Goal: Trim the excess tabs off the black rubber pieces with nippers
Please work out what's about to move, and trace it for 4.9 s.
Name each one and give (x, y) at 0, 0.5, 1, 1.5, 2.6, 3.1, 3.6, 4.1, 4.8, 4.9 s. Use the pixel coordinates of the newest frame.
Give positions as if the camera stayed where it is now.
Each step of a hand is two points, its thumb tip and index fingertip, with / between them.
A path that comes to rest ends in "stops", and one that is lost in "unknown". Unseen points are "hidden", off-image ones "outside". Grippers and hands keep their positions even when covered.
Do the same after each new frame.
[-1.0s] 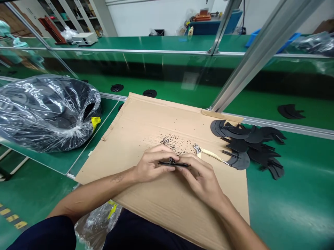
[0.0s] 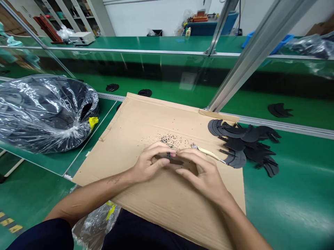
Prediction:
layered black rubber piece: (171, 159) (157, 148) (157, 152) (156, 153) (161, 151) (168, 163) (168, 162) (167, 152) stops
cream-handled nippers: (204, 151) (194, 153) (182, 162) (183, 163) (185, 161) (196, 164) (199, 167) (198, 170) (208, 163) (211, 156)
left hand: (170, 161)/(174, 150) (162, 138)/(162, 137) (164, 144)/(171, 142) (163, 144)/(170, 143) (164, 144)/(164, 140) (166, 166)/(167, 164) (165, 163)/(164, 160) (160, 159)/(159, 163) (160, 152)/(160, 145) (162, 146)/(161, 135)
right hand: (178, 164)/(176, 156) (193, 156)/(191, 145) (183, 167)/(176, 152) (183, 167)/(176, 153) (183, 163)/(180, 148) (203, 168)/(187, 154) (208, 170)/(187, 155) (206, 171)/(181, 158) (215, 162)/(190, 152) (214, 148)/(193, 147)

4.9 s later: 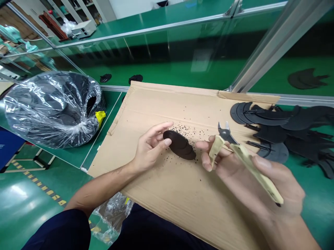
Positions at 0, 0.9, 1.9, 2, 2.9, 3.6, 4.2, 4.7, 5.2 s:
layered black rubber piece: (180, 145) (174, 138) (173, 140) (173, 140) (187, 156) (194, 77) (179, 78) (160, 79) (160, 79)
cream-handled nippers: (237, 151) (194, 156) (194, 157) (194, 156) (224, 151) stops
black rubber crescent with stem: (305, 79) (305, 79) (305, 79) (305, 79) (305, 79) (305, 79) (305, 79) (305, 79) (276, 71)
left hand: (172, 140)/(171, 128) (174, 139)/(175, 136) (174, 141)/(176, 136) (174, 141)/(176, 135) (179, 152)/(181, 152) (198, 72)/(196, 71) (189, 65)/(184, 63) (250, 73)/(250, 66) (256, 72)/(244, 69)
right hand: (249, 145)/(213, 143) (197, 157)/(190, 140) (202, 158)/(190, 144) (201, 159)/(190, 144) (201, 160)/(191, 153) (213, 153)/(206, 138) (213, 150)/(204, 141) (212, 160)/(204, 149) (213, 155)/(208, 150)

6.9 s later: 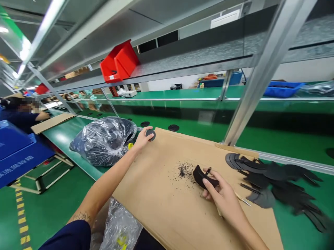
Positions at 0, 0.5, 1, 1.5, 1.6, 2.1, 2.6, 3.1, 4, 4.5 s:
cream-handled nippers: (224, 198) (224, 198) (224, 198) (224, 198) (224, 198) (224, 198) (224, 198) (224, 198) (220, 186) (199, 191)
black rubber crescent with stem: (205, 179) (197, 186) (195, 180) (195, 181) (195, 181) (191, 184) (191, 188) (190, 187) (177, 166) (175, 168)
small rounded black rubber piece: (150, 135) (189, 176) (189, 176) (192, 182) (192, 182) (189, 187) (189, 192) (189, 191) (177, 168) (176, 171)
left hand: (154, 132)/(152, 127) (189, 173)/(196, 172) (190, 181)/(195, 168) (189, 183)/(191, 178) (189, 184)/(190, 180) (191, 190)/(197, 181) (190, 193)/(197, 185) (192, 194)/(198, 183) (180, 161)/(183, 162) (182, 166)/(186, 167)
right hand: (201, 176)/(201, 169) (193, 185)/(193, 185) (194, 186)/(189, 184) (193, 187)/(188, 176) (193, 188)/(189, 176) (196, 190)/(184, 181) (194, 193)/(184, 185) (194, 192)/(185, 190) (217, 187)/(212, 175) (199, 190)/(191, 176)

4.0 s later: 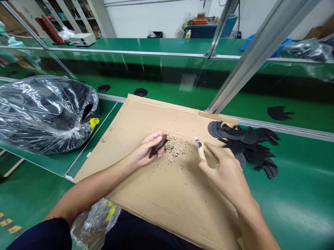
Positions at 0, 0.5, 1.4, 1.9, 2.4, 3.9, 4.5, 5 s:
cream-handled nippers: (202, 153) (183, 162) (184, 164) (184, 164) (187, 158) (179, 157) (188, 156) (196, 158)
black rubber crescent with stem: (158, 147) (155, 150) (154, 152) (156, 153) (165, 161) (165, 147) (167, 158) (171, 112)
small rounded black rubber piece: (159, 144) (156, 148) (155, 150) (157, 150) (166, 153) (164, 145) (166, 149) (167, 111)
left hand: (163, 136)/(166, 135) (165, 142)/(171, 142) (165, 144)/(171, 143) (166, 145)/(170, 145) (171, 153)/(175, 148) (166, 142)/(166, 140) (171, 144)/(173, 141) (163, 115)/(159, 111)
right hand: (202, 157)/(197, 146) (184, 166)/(176, 152) (183, 166)/(176, 153) (184, 166)/(176, 156) (189, 156)/(185, 148) (183, 161)/(178, 152) (187, 155)/(186, 146) (196, 155)/(196, 153)

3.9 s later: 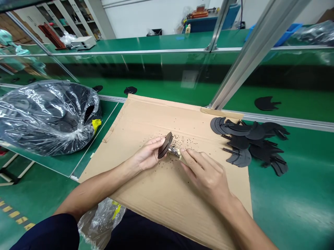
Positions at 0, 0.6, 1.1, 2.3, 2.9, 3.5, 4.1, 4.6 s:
cream-handled nippers: (181, 156) (190, 155) (200, 157) (198, 161) stops
black rubber crescent with stem: (165, 146) (166, 157) (170, 110) (166, 94) stops
small rounded black rubber piece: (163, 144) (166, 148) (166, 109) (166, 92) stops
left hand: (167, 140)/(167, 139) (172, 143)/(174, 140) (163, 113)/(159, 110) (130, 108)/(135, 108) (98, 104)/(104, 94) (100, 102)/(91, 89) (101, 115)/(94, 104) (96, 111)/(95, 107)
right hand: (185, 159)/(179, 150) (189, 154)/(188, 144) (199, 153)/(199, 151) (188, 149)/(196, 147) (188, 150)/(197, 147) (188, 150)/(196, 146) (188, 153)/(193, 148) (187, 153)/(193, 149)

